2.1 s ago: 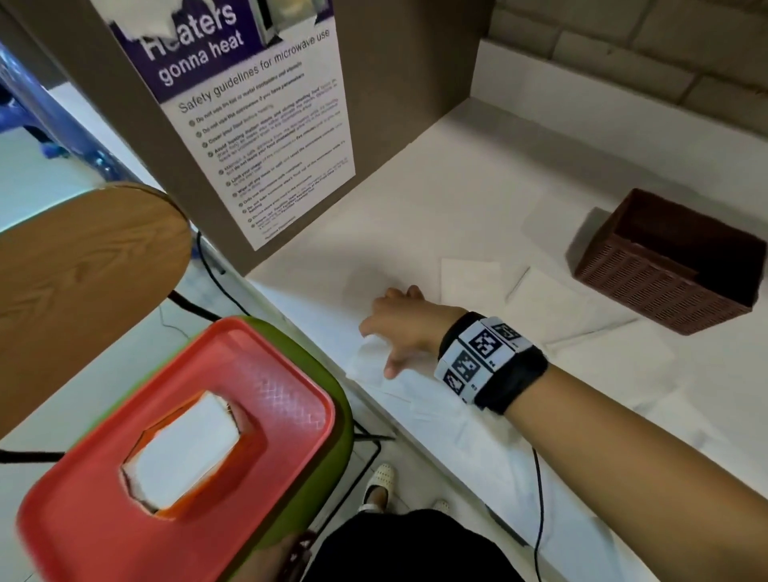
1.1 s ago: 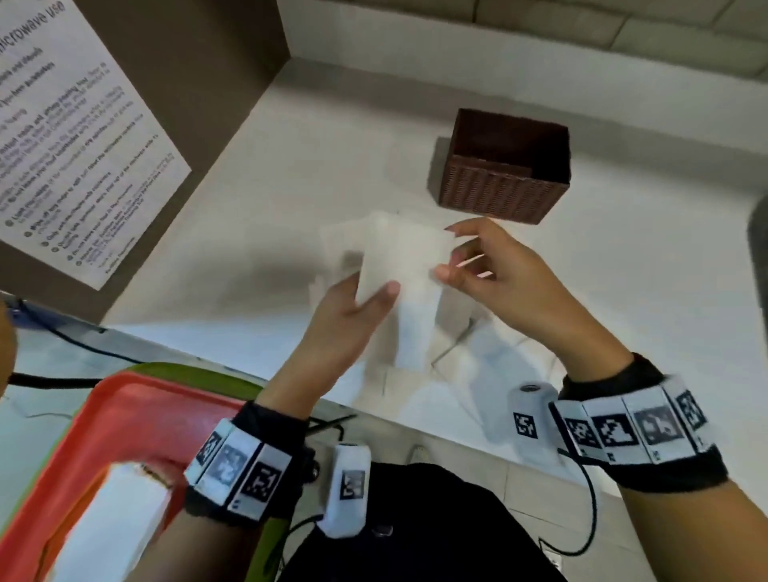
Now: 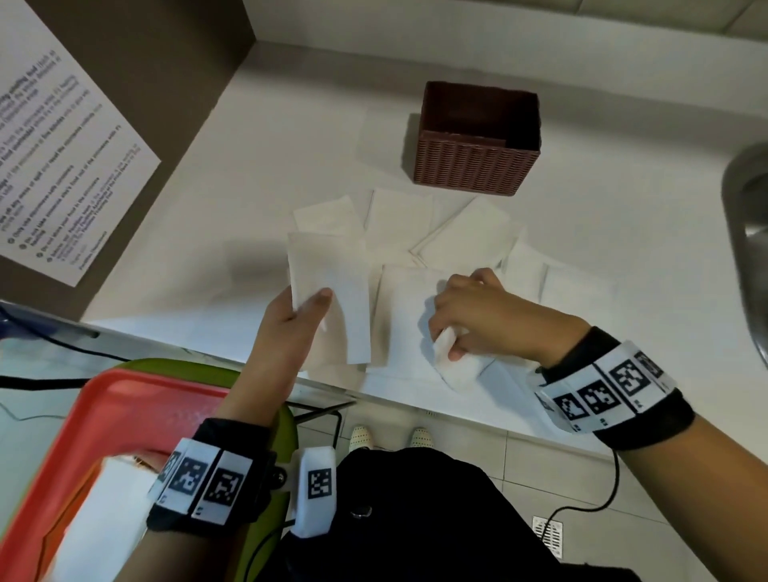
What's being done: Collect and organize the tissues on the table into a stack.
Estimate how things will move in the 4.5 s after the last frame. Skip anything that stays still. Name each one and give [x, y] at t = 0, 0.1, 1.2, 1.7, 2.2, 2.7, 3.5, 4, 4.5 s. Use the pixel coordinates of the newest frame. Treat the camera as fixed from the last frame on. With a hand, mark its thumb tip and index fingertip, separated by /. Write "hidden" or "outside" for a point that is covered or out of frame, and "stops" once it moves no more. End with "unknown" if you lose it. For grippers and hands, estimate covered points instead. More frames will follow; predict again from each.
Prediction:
stack of white tissues: [331, 294] [331, 294] [248, 310] [226, 322] [220, 328] [223, 321] [231, 293] [311, 301] [362, 350]
white folded tissue: [406, 324] [406, 324] [407, 332] [379, 317] [343, 313] [333, 313] [336, 248] [296, 300] hidden
left hand: [325, 288]/[337, 279] [325, 288]/[336, 280] [231, 295]/[240, 290] [203, 305]/[214, 300] [198, 313]/[207, 311] [202, 304]/[211, 304] [202, 276]/[207, 268] [279, 255]/[298, 258] [342, 284]/[368, 297]
right hand: [451, 353]/[435, 343] [444, 342]/[430, 332] [389, 324]/[394, 253] [350, 282]/[353, 263] [314, 310]/[304, 258] [311, 278]/[301, 265] [309, 232]/[301, 198] [288, 266]/[280, 213] [362, 285]/[374, 283]

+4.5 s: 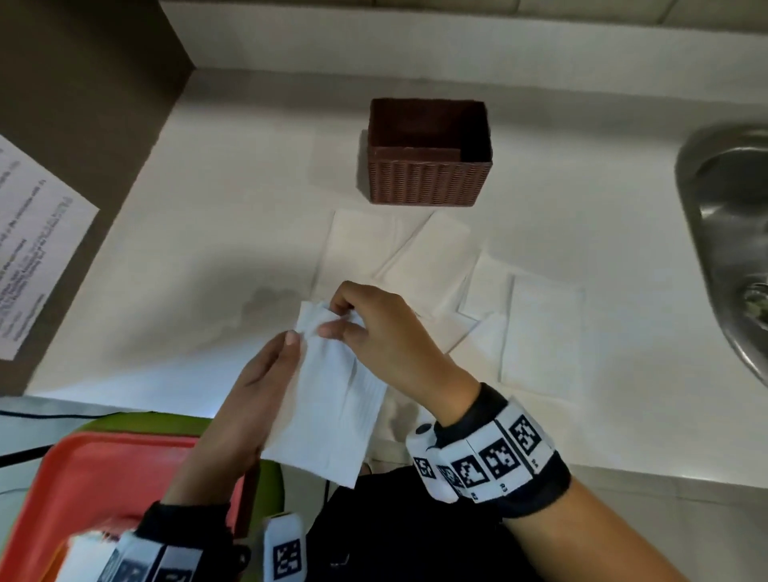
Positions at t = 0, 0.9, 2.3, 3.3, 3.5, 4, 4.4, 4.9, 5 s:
stack of white tissues: [326, 396] [347, 383] [322, 389] [316, 378] [329, 373] [302, 387] [318, 376] [359, 334] [377, 348]
white folded tissue: [542, 336] [547, 334] [524, 400] [614, 355] [560, 302] [507, 313] [519, 329] [454, 341] [405, 346]
left hand: [296, 329]/[327, 338] [337, 347]/[341, 328] [304, 356]/[309, 341] [306, 339]/[309, 327] [322, 331]/[316, 320] [285, 356]/[291, 342] [300, 341]/[304, 329] [346, 308]/[342, 296] [364, 310]/[359, 293]
right hand: [319, 326]/[333, 321] [536, 340]/[549, 271] [500, 356]/[471, 354] [593, 335]/[602, 322] [541, 287]/[559, 274] [475, 307]/[489, 309] [500, 315]/[469, 277] [456, 324]/[447, 302] [402, 317]/[391, 291]

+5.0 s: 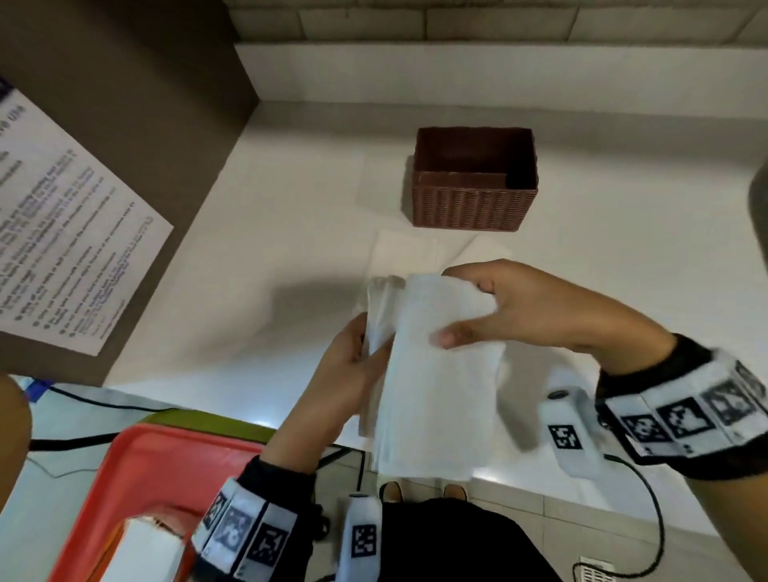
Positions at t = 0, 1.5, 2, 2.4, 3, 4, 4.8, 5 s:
stack of white tissues: [414, 372] [316, 365] [315, 362] [308, 354] [362, 324] [413, 294] [405, 302] [400, 302]
white folded tissue: [480, 250] [419, 283] [400, 285] [390, 282] [361, 319] hidden hidden hidden
left hand: [402, 333]/[399, 315] [303, 336]/[309, 329] [301, 334]/[307, 327] [289, 323]/[295, 317] [351, 309]/[355, 290] [428, 328]/[385, 277] [437, 337]/[392, 273] [429, 330]/[393, 271]
right hand: [439, 344]/[430, 318] [413, 253]/[411, 242] [390, 265]/[405, 229] [384, 280]/[413, 241] [349, 289]/[357, 282] [410, 318]/[430, 265] [433, 285]/[428, 262] [430, 286]/[420, 265]

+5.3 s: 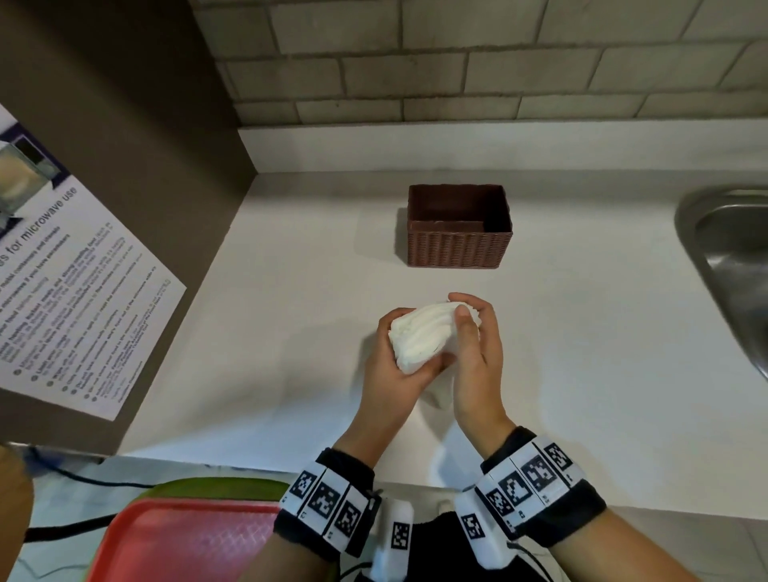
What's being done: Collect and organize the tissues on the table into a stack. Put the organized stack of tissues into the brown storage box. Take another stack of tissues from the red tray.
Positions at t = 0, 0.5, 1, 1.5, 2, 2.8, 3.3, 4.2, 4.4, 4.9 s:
stack of white tissues: [428, 335] [441, 342] [440, 318] [445, 307] [429, 258] [455, 203] [443, 212] [447, 219] [447, 219] hidden
left hand: [448, 360]/[423, 319] [433, 295]/[406, 282] [467, 338]/[440, 309] [447, 262]/[434, 269] [395, 226]/[392, 228] [422, 198]/[428, 188] [435, 233]/[430, 236] [403, 276]/[407, 266] [344, 459]/[337, 438] outside
right hand: [462, 310]/[448, 300] [463, 259]/[450, 262] [466, 282]/[454, 285] [461, 256]/[454, 258] [461, 258]/[450, 247] [486, 195]/[486, 167] [476, 229]/[464, 197] [462, 232]/[452, 227] [440, 314]/[424, 308] [239, 571]/[223, 565]

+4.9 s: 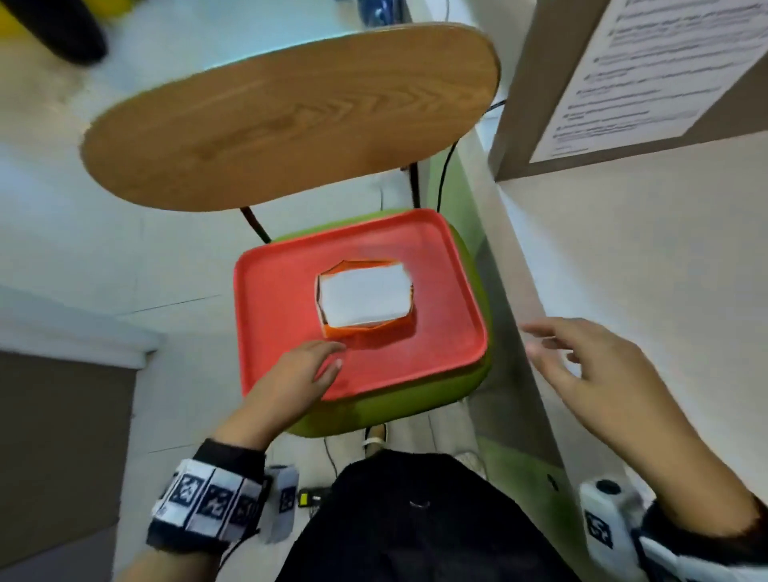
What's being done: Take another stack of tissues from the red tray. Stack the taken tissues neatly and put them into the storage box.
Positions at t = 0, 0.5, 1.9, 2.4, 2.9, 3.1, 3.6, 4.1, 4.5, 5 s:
thick stack of white tissues: [365, 295] [383, 291] [382, 296] [381, 301] [390, 287] [389, 291] [385, 297] [415, 282] [569, 250] outside
orange tissue wrapper: [367, 328] [367, 328] [352, 329] [353, 326] [374, 336] stops
left hand: [342, 362]/[347, 348] [379, 297]/[366, 281] [367, 319]/[385, 293] [361, 323]/[380, 291] [363, 294]/[371, 257] [359, 301]/[363, 255] [355, 312]/[356, 270] [390, 261]/[390, 227] [479, 204]/[518, 220] outside
right hand: [518, 344]/[504, 324] [386, 312]/[405, 287] [374, 316]/[401, 275] [373, 323]/[391, 275] [407, 313]/[421, 277] [404, 322]/[420, 285] [398, 332]/[419, 292] [433, 287]/[460, 268] [572, 298]/[605, 268] outside

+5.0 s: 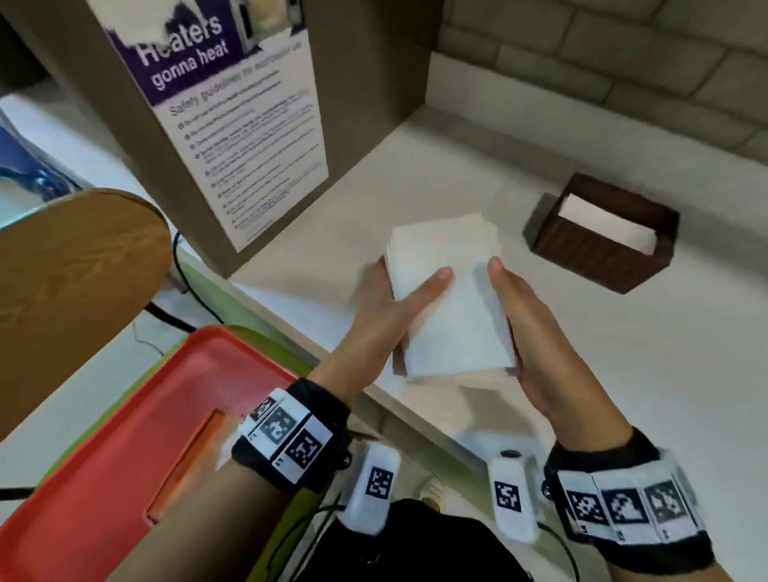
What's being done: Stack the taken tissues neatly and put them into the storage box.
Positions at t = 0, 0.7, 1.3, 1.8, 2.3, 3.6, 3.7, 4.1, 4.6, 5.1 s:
thick stack of white tissues: [450, 298] [575, 289] [568, 266] [552, 280] [625, 259] [560, 265] [554, 266] [548, 244] [561, 215] [588, 275]
left hand: [462, 270]/[439, 254] [606, 269]/[527, 206] [584, 264]/[551, 197] [537, 202]/[562, 219] [513, 216]/[532, 225] [549, 201]/[558, 237] [567, 227]/[564, 246] [571, 230]/[563, 222] [575, 204]/[566, 202] [601, 241]/[601, 232]
right hand: [493, 257]/[478, 257] [626, 228]/[626, 201] [585, 243]/[587, 219] [557, 287]/[553, 248] [642, 305]/[630, 236] [575, 218]/[565, 222] [578, 210]/[578, 228] [586, 207]/[568, 217] [590, 231]/[586, 217] [640, 204]/[609, 219]

